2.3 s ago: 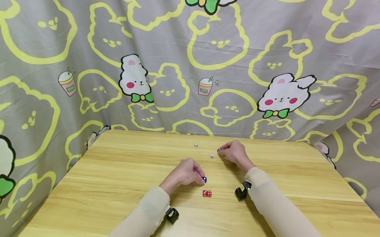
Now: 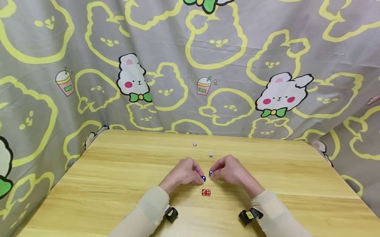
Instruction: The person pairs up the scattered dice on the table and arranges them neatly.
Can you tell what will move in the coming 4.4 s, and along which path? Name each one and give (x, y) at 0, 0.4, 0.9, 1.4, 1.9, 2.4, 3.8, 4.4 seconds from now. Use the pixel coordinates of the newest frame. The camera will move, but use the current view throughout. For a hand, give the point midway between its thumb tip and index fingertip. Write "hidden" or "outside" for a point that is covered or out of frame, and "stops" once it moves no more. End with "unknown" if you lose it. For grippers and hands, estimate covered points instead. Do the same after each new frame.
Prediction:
left hand: (203, 182) (203, 182) (203, 182) (204, 182) (204, 182) (204, 182) (199, 162) (195, 148)
right hand: (212, 176) (210, 182) stops

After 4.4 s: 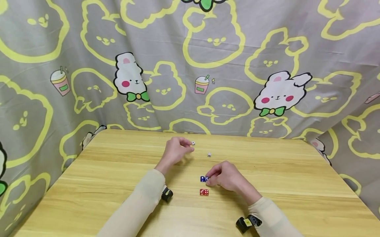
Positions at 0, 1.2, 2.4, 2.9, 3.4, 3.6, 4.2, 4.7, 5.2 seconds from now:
white die: (193, 143) (194, 143) (193, 142) (193, 143) (194, 144) (196, 146) (200, 153) (202, 161) (202, 165)
left hand: (193, 148) (194, 144) (194, 145) (193, 146) (196, 148) (197, 149) (201, 155) (203, 164) (203, 169)

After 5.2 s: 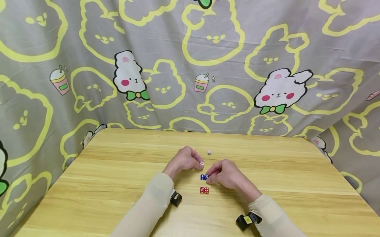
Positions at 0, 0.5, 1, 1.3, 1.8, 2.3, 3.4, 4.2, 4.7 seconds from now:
right hand: (208, 181) (207, 181) (207, 181) (207, 181) (207, 181) (207, 181) (207, 172) (212, 156) (212, 151)

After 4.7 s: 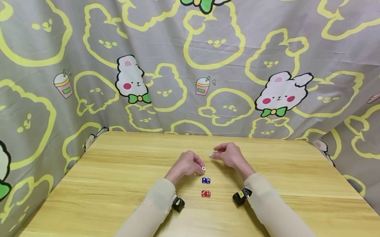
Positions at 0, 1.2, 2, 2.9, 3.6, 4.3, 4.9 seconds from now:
white die: (211, 155) (211, 155) (212, 155) (210, 163) (208, 169) stops
right hand: (213, 154) (211, 157) (212, 157) (210, 166) (209, 172) stops

